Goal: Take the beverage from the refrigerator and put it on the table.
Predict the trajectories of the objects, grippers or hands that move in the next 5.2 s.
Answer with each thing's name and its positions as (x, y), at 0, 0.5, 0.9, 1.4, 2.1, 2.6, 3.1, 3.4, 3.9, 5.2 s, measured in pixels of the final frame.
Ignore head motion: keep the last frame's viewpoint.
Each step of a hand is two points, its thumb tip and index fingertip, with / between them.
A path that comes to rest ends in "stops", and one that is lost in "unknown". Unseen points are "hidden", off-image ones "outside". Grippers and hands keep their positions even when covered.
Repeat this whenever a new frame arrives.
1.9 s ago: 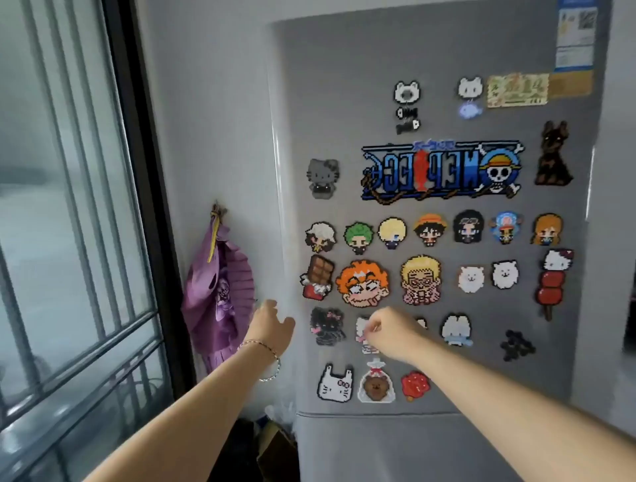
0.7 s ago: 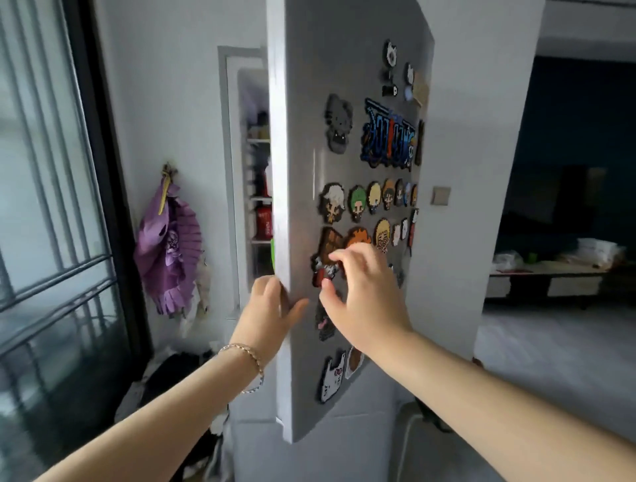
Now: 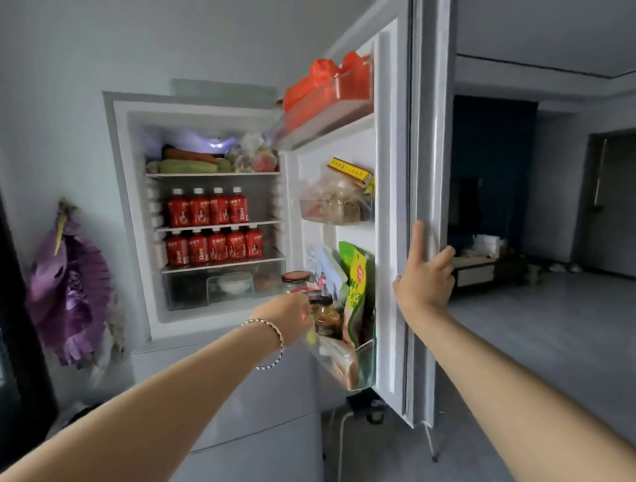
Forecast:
grey refrigerator door with magnets: (363, 214) (372, 211) (408, 215) (408, 215) (408, 215) (408, 215) (408, 215) (408, 215) hidden hidden
red juice bottle with white cap: (200, 208) (200, 208) (200, 208) (200, 208) (203, 212) (203, 217) (199, 225) (196, 230) (136, 310) hidden
red juice bottle with white cap: (220, 207) (220, 207) (220, 207) (220, 207) (220, 207) (223, 210) (229, 210) (223, 209) (176, 287) hidden
red juice bottle with white cap: (238, 206) (238, 206) (238, 206) (238, 206) (239, 209) (240, 208) (247, 208) (244, 208) (205, 280) hidden
left hand: (308, 310)/(305, 313) (306, 293)/(304, 297) (238, 273)/(238, 280) (204, 217)/(205, 207) (223, 188)/(208, 191) (230, 194)/(223, 186) (238, 196)/(231, 191) (230, 200)/(218, 197) (177, 260)/(163, 268) unknown
right hand: (407, 278)/(425, 223) (391, 273)/(398, 232) (274, 284)/(274, 286) (233, 224)/(234, 220) (228, 199)/(236, 192) (228, 200)/(238, 191) (238, 189)/(248, 193) (235, 201)/(242, 197) (181, 261)/(192, 260) unknown

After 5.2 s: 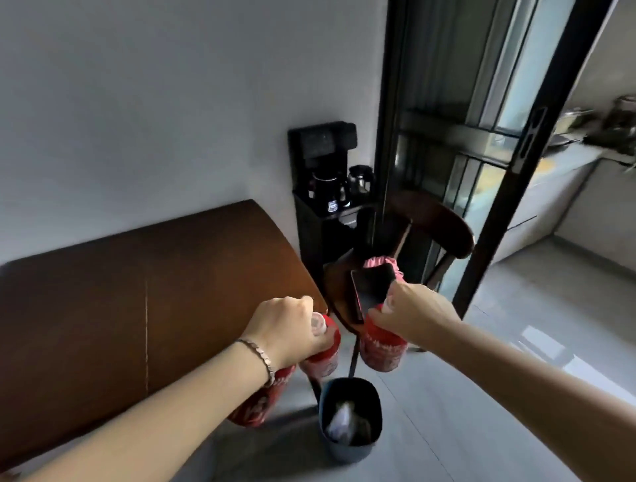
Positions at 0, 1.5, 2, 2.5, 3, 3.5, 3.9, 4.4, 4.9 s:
red juice bottle with white cap: (261, 395) (205, 226) (209, 221) (205, 224) (211, 219) (208, 219) (208, 219) hidden hidden
red juice bottle with white cap: (321, 348) (221, 214) (222, 206) (224, 214) (225, 211) (225, 211) (225, 211) hidden hidden
red juice bottle with white cap: (383, 338) (240, 210) (241, 210) (242, 209) (242, 209) (242, 209) (242, 209) hidden hidden
left hand: (339, 319)/(312, 312) (223, 206)/(214, 207) (225, 208)/(213, 201) (212, 222)/(203, 216) (218, 219)/(209, 212) (211, 221)/(207, 228) (219, 202)/(215, 210) (351, 230)/(355, 235) unknown
right hand: (368, 303)/(395, 304) (238, 203)/(238, 198) (219, 205)/(218, 192) (223, 215)/(217, 207) (228, 212)/(230, 191) (238, 206)/(239, 204) (240, 205)/(244, 205) (374, 264)/(388, 262) unknown

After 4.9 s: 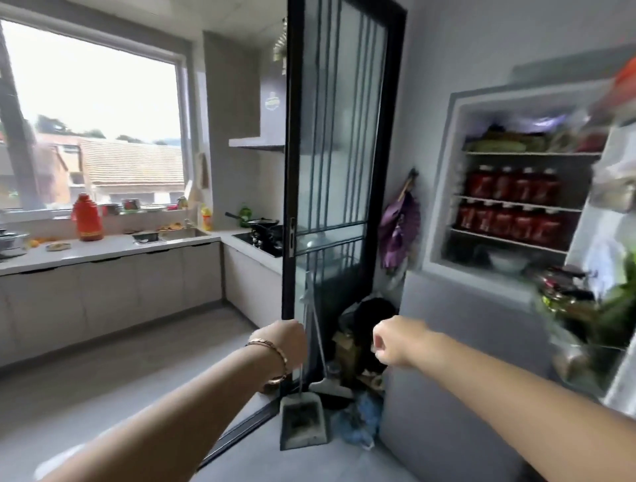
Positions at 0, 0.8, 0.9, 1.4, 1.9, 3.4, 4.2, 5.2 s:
red juice bottle with white cap: (481, 184) (481, 184) (481, 184) (481, 184) (486, 188) (477, 186) hidden (372, 268)
red juice bottle with white cap: hidden (505, 182) (505, 182) (505, 182) (505, 182) (504, 184) (505, 186) (389, 251)
red juice bottle with white cap: hidden (549, 187) (549, 187) (549, 187) (549, 187) (538, 183) (530, 186) (418, 241)
left hand: (303, 336)/(299, 341) (455, 216)/(455, 221) (463, 211)/(464, 217) (493, 174)/(489, 164) (504, 170)/(503, 166) (503, 178)/(490, 177) (502, 182)/(493, 180) (390, 238)/(380, 241)
right hand: (377, 351)/(381, 352) (505, 228)/(505, 232) (511, 224)/(511, 227) (515, 188)/(515, 190) (536, 185)/(565, 169) (534, 176)/(535, 166) (524, 195)/(533, 185) (399, 234)/(406, 230)

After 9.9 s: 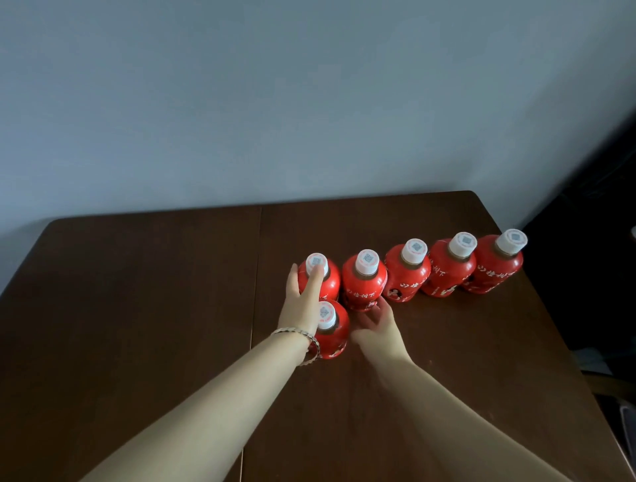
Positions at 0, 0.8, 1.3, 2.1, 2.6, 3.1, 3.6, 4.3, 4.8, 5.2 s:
red juice bottle with white cap: (329, 329) (323, 309) stops
left hand: (319, 260)/(296, 258) (372, 418)/(348, 422) unknown
right hand: (352, 340)/(371, 292) (495, 472)/(485, 453) unknown

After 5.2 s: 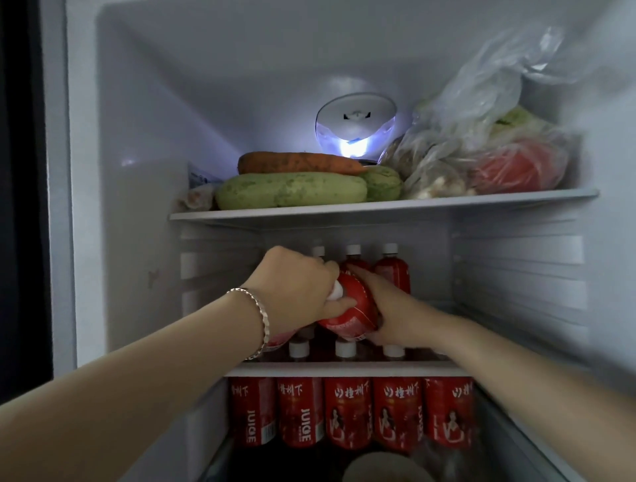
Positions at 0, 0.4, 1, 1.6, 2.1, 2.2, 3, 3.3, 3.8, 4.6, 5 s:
red juice bottle with white cap: (280, 333) hidden hidden hidden outside outside hidden hidden hidden hidden hidden
red juice bottle with white cap: (348, 304) (354, 308) (355, 310) (345, 325) (270, 427) outside hidden hidden hidden hidden hidden
red juice bottle with white cap: (391, 277) (391, 277) (393, 295) (409, 325) (353, 425) outside hidden hidden hidden hidden hidden
left hand: (363, 294)/(336, 268) (368, 291)/(329, 276) (364, 305)/(319, 298) (360, 346)/(348, 293) (333, 390)/(257, 341) outside unknown
right hand: (354, 339)/(343, 262) (382, 262)/(383, 227) (388, 296)/(390, 274) (399, 341)/(399, 302) (327, 421)/(340, 375) outside unknown

